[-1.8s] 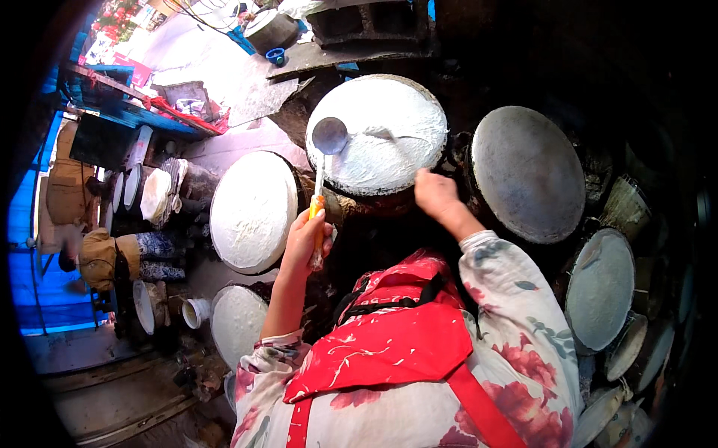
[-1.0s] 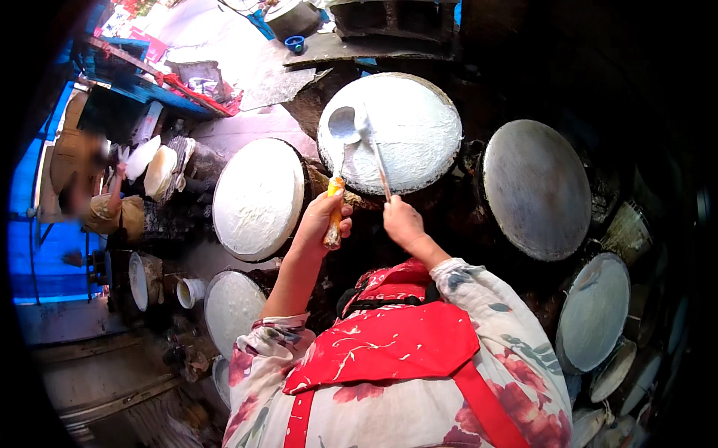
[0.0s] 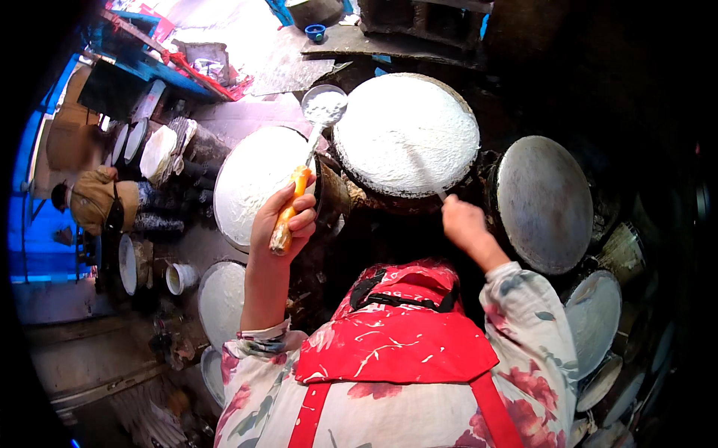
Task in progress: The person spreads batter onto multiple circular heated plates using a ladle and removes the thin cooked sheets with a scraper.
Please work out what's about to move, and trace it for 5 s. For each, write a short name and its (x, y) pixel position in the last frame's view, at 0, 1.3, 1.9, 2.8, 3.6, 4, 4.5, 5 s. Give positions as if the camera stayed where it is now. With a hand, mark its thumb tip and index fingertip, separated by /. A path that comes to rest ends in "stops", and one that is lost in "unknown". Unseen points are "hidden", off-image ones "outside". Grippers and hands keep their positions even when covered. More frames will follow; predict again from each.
metal ladle with orange handle: (306, 161) (560, 216) (524, 182) (480, 204) (470, 202) (484, 254) (465, 205) (479, 214)
long thin scraper: (426, 174) (565, 245) (575, 228) (551, 198) (537, 220) (545, 291) (533, 264) (501, 257)
left hand: (289, 185)/(312, 177) (535, 237)/(548, 212) (504, 215)/(509, 184) (466, 254)/(463, 219) (463, 249)/(457, 218) (452, 294)/(461, 260) (440, 250)/(445, 218) (455, 250)/(459, 235)
right hand: (445, 207)/(452, 210) (540, 266)/(538, 268) (553, 265)/(553, 261) (553, 248)/(553, 236) (556, 267)/(556, 262) (534, 352)/(539, 342) (509, 304)/(500, 303) (492, 307)/(492, 307)

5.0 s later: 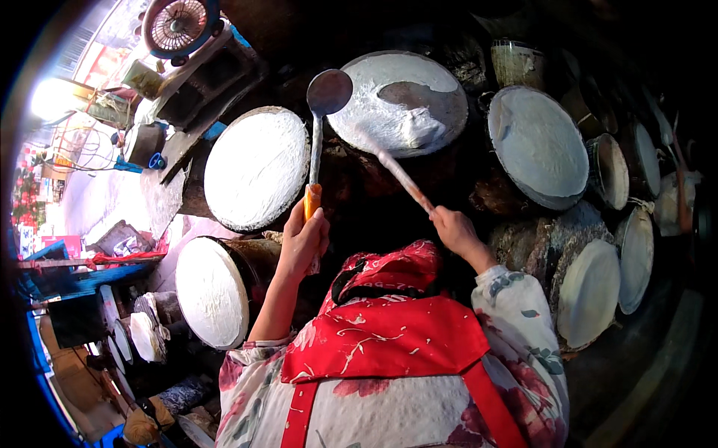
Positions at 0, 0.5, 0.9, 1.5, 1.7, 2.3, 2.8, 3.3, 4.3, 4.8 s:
metal ladle with orange handle: (314, 168) (332, 159) (340, 155) (343, 158) (345, 155) (333, 152) (338, 151) (320, 149) (325, 116) (363, 132)
long thin scraper: (398, 174) (455, 134) (432, 94) (458, 122) (413, 108) (409, 111) (397, 134) (361, 120) (454, 135) (490, 79)
left hand: (320, 209)/(321, 196) (334, 196)/(335, 185) (343, 191)/(344, 183) (346, 189)/(349, 185) (346, 189)/(349, 184) (337, 185)/(338, 178) (346, 179)/(345, 171) (323, 184)/(329, 174) (305, 155)/(330, 137) (346, 169)/(363, 156)
right hand: (433, 214)/(436, 215) (475, 177)/(478, 182) (449, 131)/(449, 134) (454, 164)/(455, 165) (426, 158)/(427, 156) (440, 154)/(445, 155) (421, 177)/(427, 179) (387, 181)/(392, 184) (461, 162)/(467, 164) (499, 128)/(503, 129)

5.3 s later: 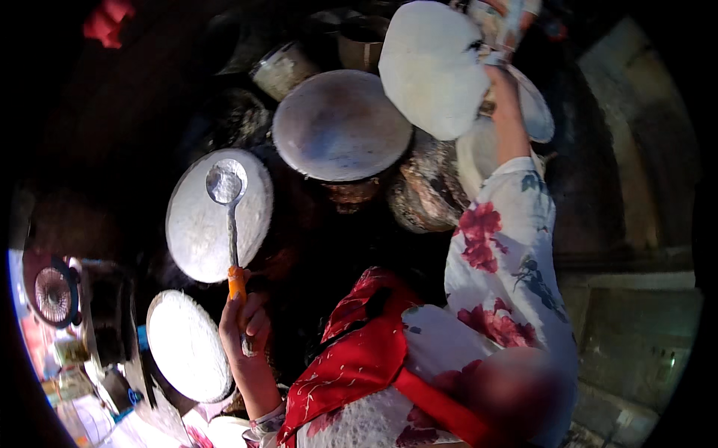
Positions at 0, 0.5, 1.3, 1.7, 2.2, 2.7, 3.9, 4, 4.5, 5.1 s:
metal ladle with orange handle: (233, 253) (319, 196) (355, 284) outside (449, 437) (464, 423) outside outside (311, 418) (386, 114)
long thin scraper: (444, 156) (564, 204) (426, 271) (291, 317) (374, 408) (375, 405) (368, 424) (359, 407) (307, 251) (405, 127)
thin round white cooked sheet: (433, 69) (500, 176) (496, 164) stops
left hand: (234, 296)/(243, 274) (306, 237)/(321, 219) (386, 332)/(376, 303) outside/(434, 444) (459, 427)/(462, 429) (475, 417)/(472, 416) outside outside (339, 425)/(333, 412) (386, 135)/(386, 132)
right hand: (484, 66)/(483, 66) (553, 202)/(549, 199) (517, 119)/(523, 124) (366, 297)/(373, 283) (408, 369)/(408, 355) (405, 369)/(407, 359) (395, 385)/(395, 375) (392, 371)/(395, 361) (366, 259)/(359, 261) (422, 170)/(415, 175)

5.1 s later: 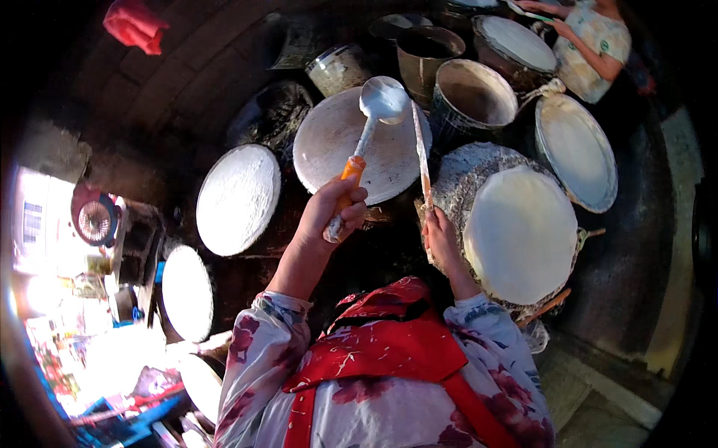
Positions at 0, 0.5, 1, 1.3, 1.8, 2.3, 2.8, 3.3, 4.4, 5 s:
metal ladle with orange handle: (360, 152) (366, 144) (351, 132) (334, 129) (296, 153) (280, 180) (269, 206) (267, 206) (253, 226) (272, 222)
long thin scraper: (423, 160) (425, 162) (394, 142) (384, 139) (383, 131) (368, 125) (346, 146) (352, 168) (338, 208) (374, 212)
left hand: (349, 177)/(361, 170) (358, 182)/(356, 158) (340, 165)/(341, 135) (328, 163)/(325, 134) (300, 187)/(288, 161) (287, 213)/(276, 194) (277, 236)/(267, 221) (277, 239)/(266, 223) (260, 269)/(253, 244) (275, 261)/(272, 238)
right hand: (428, 212)/(423, 215) (415, 216)/(410, 213) (383, 193)/(392, 189) (379, 191)/(389, 183) (396, 171)/(399, 168) (395, 167)/(396, 159) (400, 171)/(395, 163) (412, 187)/(404, 178) (363, 262)/(365, 260) (403, 261)/(404, 257)

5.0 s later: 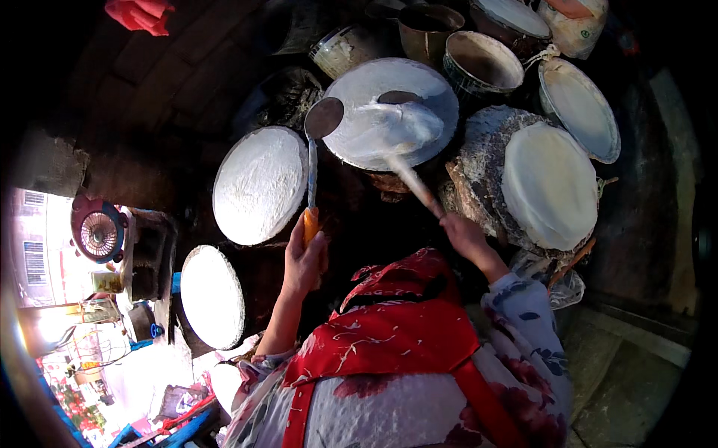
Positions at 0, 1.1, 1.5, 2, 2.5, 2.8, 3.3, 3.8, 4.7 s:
metal ladle with orange handle: (312, 193) (312, 205) (309, 208) (300, 212) (295, 217) (297, 214) (297, 200) (307, 167) (286, 165)
long thin scraper: (409, 177) (448, 122) (429, 113) (379, 118) (390, 107) (371, 100) (356, 117) (373, 138) (369, 86)
left hand: (321, 235)/(312, 211) (318, 240)/(321, 231) (312, 238)/(317, 231) (304, 240)/(309, 230) (302, 243)/(307, 235) (305, 239)/(310, 232) (308, 222)/(311, 217) (320, 186)/(318, 186) (276, 192)/(294, 177)
right hand: (446, 222)/(445, 219) (460, 172)/(462, 167) (444, 164)/(446, 161) (409, 164)/(411, 160) (408, 154)/(411, 149) (395, 138)/(398, 134) (397, 156)/(399, 152) (394, 180)/(401, 179) (400, 146)/(403, 149)

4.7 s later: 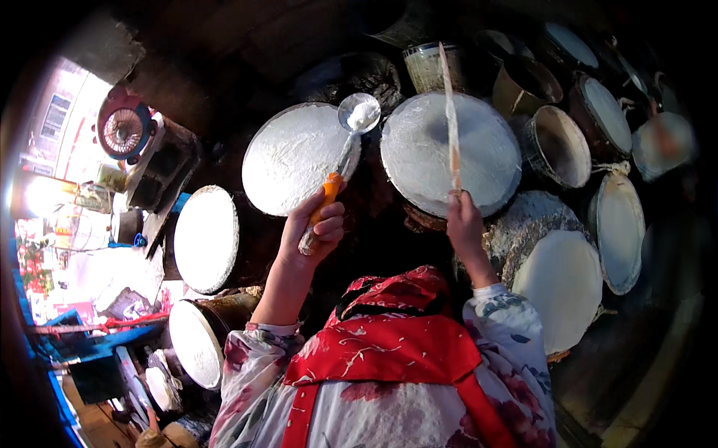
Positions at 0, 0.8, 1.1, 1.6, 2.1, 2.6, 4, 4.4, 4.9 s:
metal ladle with orange handle: (339, 169) (295, 290) (293, 329) (281, 395) (273, 406) (256, 433) (258, 447) outside (208, 387)
long thin scraper: (452, 125) (444, 172) (453, 192) (332, 337) (289, 345) (209, 383) (141, 314) (189, 328) (208, 340)
left hand: (318, 191)/(341, 183) (286, 325)/(304, 305) (292, 365)/(305, 345) (297, 417)/(297, 402) (287, 425)/(288, 410) (274, 446)/(267, 431) outside/(269, 446) outside (222, 389)/(219, 384)
right hand: (451, 198)/(452, 200) (464, 212)/(471, 215) (468, 233)/(471, 232) (401, 364)/(393, 345) (362, 372)/(356, 356) (235, 356)/(233, 354) (162, 325)/(167, 325) (204, 330)/(219, 322) (231, 335)/(239, 334)

